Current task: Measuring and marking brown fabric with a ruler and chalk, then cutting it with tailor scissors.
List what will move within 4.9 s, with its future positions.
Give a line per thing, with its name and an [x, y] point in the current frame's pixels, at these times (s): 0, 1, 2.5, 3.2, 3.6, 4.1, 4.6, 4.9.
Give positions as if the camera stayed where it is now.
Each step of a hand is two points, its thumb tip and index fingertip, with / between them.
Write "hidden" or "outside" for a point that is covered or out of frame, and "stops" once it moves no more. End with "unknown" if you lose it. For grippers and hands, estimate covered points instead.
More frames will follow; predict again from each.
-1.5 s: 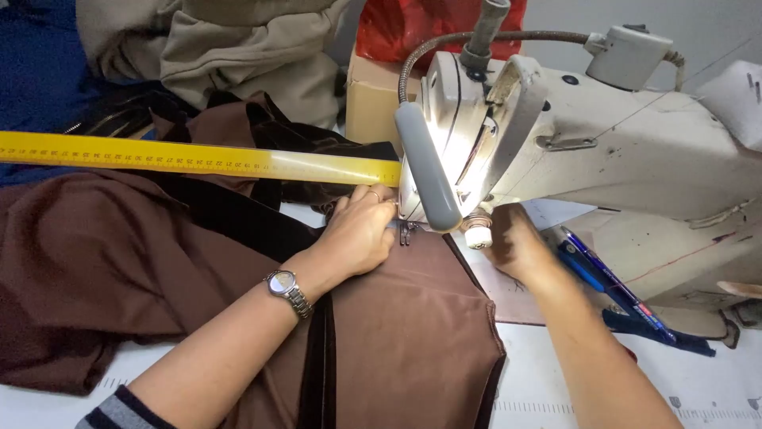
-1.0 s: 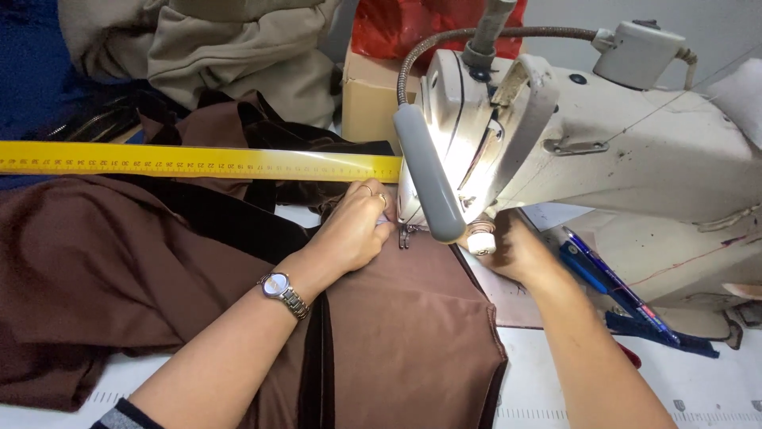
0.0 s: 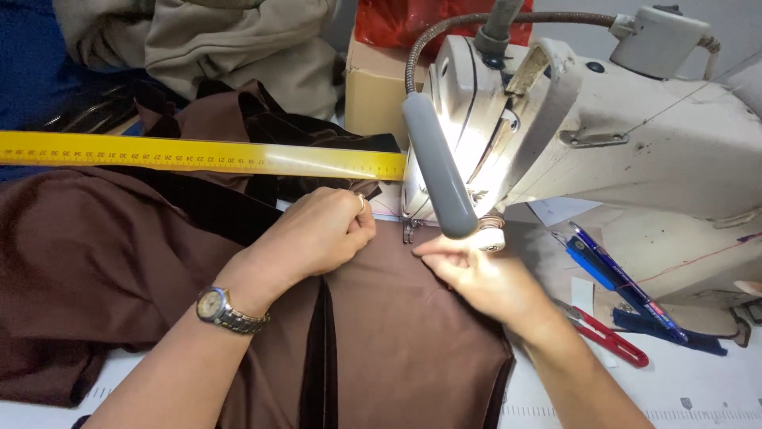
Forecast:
brown fabric garment: [274, 334] [271, 302] [254, 281] [247, 270] [245, 268] [246, 255] [249, 267] [246, 268]
left hand: [368, 237]/[361, 248] [345, 201]/[338, 182] [414, 390]/[410, 310] [320, 368]/[330, 301] [320, 370]/[325, 299] [304, 321]/[296, 316] [317, 340]/[309, 349] [318, 344]/[309, 346]
right hand: [430, 262]/[421, 255] [523, 239]/[511, 218] [405, 374]/[418, 298] [416, 380]/[427, 307] [397, 377]/[395, 307] [323, 386]/[323, 309] [310, 403]/[323, 306] [308, 404]/[318, 308]

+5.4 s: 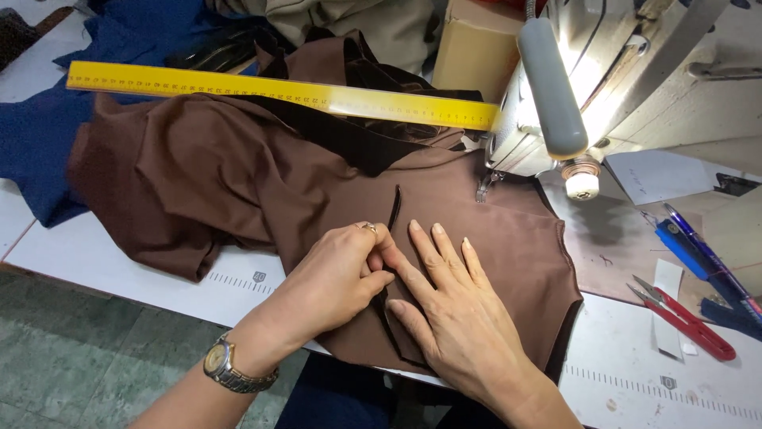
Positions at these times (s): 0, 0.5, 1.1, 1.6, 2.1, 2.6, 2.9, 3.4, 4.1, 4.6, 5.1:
small white chalk piece: [689, 348] [689, 348] [689, 348] [689, 348] [694, 350] [692, 351] [510, 314] [403, 289] [402, 269] [390, 266] [385, 264]
left hand: [388, 273]/[388, 270] [366, 279]/[378, 288] [377, 300]/[380, 291] [360, 303]/[385, 298] [360, 308]/[388, 297] [362, 309]/[386, 297] [355, 309]/[376, 300] [342, 309]/[359, 304] [334, 312]/[361, 300] [334, 311]/[362, 300] [328, 316]/[357, 304]
right hand: [390, 304]/[386, 241] [396, 304]/[389, 248] [395, 305]/[391, 249] [560, 304]/[551, 274] [708, 362]/[696, 349] [702, 354]/[708, 358] [519, 322]/[518, 316] [402, 291]/[398, 285] [402, 275]/[397, 264] [395, 270]/[402, 278] [390, 262]/[392, 274]

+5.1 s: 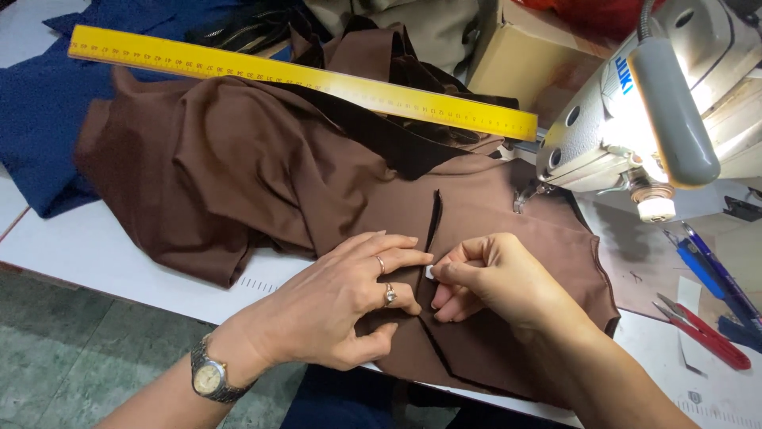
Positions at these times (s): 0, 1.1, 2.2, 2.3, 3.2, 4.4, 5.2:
small white chalk piece: [431, 272] [427, 284] [432, 313] [430, 311] [427, 312] [433, 328] [449, 343]
left hand: [385, 329]/[413, 316] [384, 325]/[416, 313] [385, 320]/[415, 314] [386, 320]/[415, 314] [392, 320]/[420, 314] [394, 324]/[426, 317] [399, 348]/[438, 325]
right hand: [435, 270]/[436, 283] [429, 280]/[437, 296] [440, 312]/[449, 324] [439, 311]/[447, 322] [441, 313]/[442, 324] [456, 333]/[450, 342] [473, 343]/[471, 353]

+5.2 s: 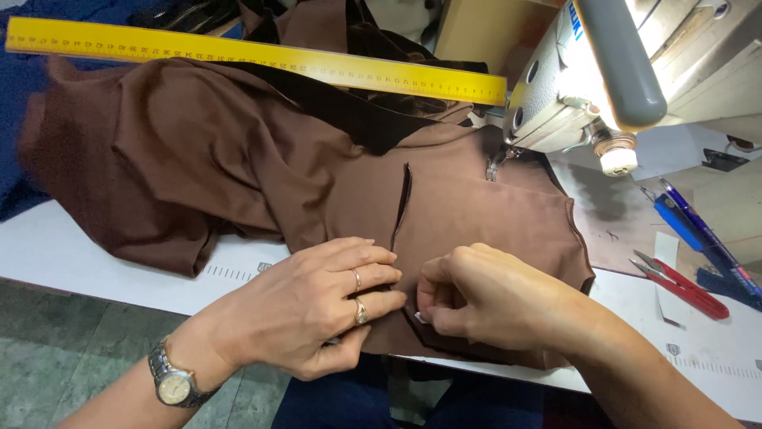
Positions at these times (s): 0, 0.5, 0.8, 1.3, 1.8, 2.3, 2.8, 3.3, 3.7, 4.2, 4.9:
small white chalk piece: [421, 317] [434, 320] [428, 316] [410, 300] [403, 294] [412, 306] [413, 310] [427, 316] [443, 322] [450, 322] [456, 325]
left hand: [365, 325]/[403, 300] [375, 336]/[409, 311] [376, 336]/[409, 310] [367, 333]/[401, 311] [365, 335]/[399, 310] [366, 334]/[396, 310] [369, 335]/[402, 311] [371, 341]/[407, 315] [373, 336]/[407, 315] [410, 361]/[437, 330] [410, 353]/[437, 334]
right hand: [443, 314]/[442, 324] [454, 319]/[454, 326] [445, 318]/[446, 324] [425, 299]/[424, 309] [418, 292]/[416, 304] [427, 308]/[426, 314] [436, 313]/[432, 319] [451, 318]/[452, 326] [464, 328]/[468, 328] [473, 327]/[472, 329] [473, 327]/[480, 331]

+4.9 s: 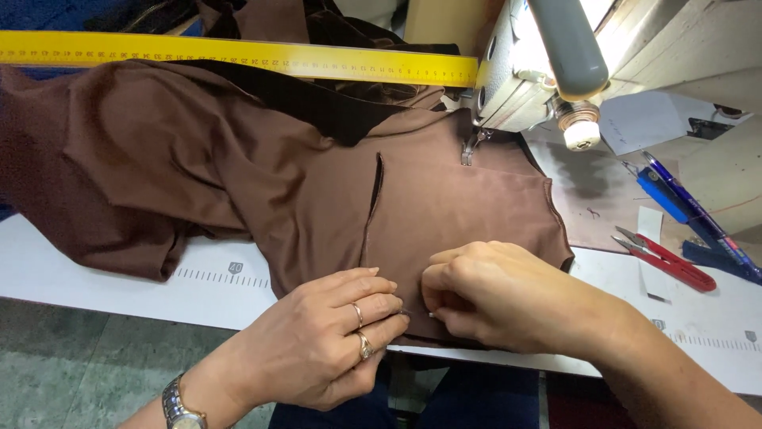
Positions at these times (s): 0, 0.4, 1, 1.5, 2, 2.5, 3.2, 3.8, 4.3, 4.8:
small white chalk piece: [432, 315] [441, 313] [411, 310] [440, 314] [459, 315] [459, 317] [482, 318] [485, 320] [491, 319] [507, 328]
left hand: [379, 346]/[407, 324] [381, 343]/[410, 324] [381, 345]/[409, 323] [380, 344]/[410, 324] [384, 344]/[415, 323] [414, 354]/[441, 330] [427, 355]/[456, 334] [442, 358]/[467, 337] [462, 361]/[487, 341] [467, 356]/[480, 345]
right hand: [449, 315]/[456, 319] [458, 314]/[462, 319] [421, 307]/[437, 313] [457, 313]/[466, 320] [474, 316]/[482, 323] [472, 315]/[481, 323] [493, 321]/[508, 325] [495, 317]/[506, 324] [508, 323]/[517, 330] [524, 332]/[528, 340]

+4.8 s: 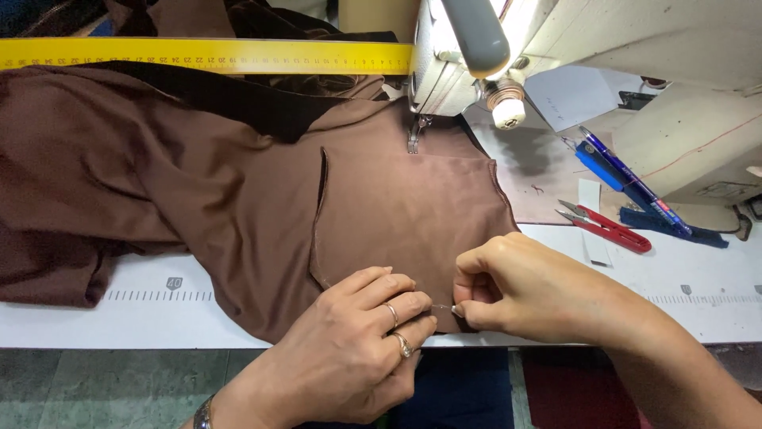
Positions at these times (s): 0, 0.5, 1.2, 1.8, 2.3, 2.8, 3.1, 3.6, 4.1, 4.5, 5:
small white chalk piece: [456, 310] [451, 307] [455, 313] [573, 270] [597, 253] stops
left hand: [416, 343]/[428, 330] [424, 345]/[444, 324] [426, 352]/[450, 328] [381, 300]/[401, 274] [355, 295]/[365, 247] [439, 334]/[426, 316] [446, 347]/[424, 318] [446, 343]/[429, 316] [429, 291]/[425, 319] [413, 337]/[420, 328] [374, 349]/[391, 330]
right hand: [475, 311]/[478, 319] [468, 313]/[472, 317] [471, 315]/[478, 325] [573, 273]/[581, 284] [513, 302]/[490, 288] [484, 321]/[481, 318] [476, 324]/[481, 320] [476, 324]/[485, 324] [482, 322]/[484, 325] [485, 320]/[487, 322] [486, 329]/[491, 329]

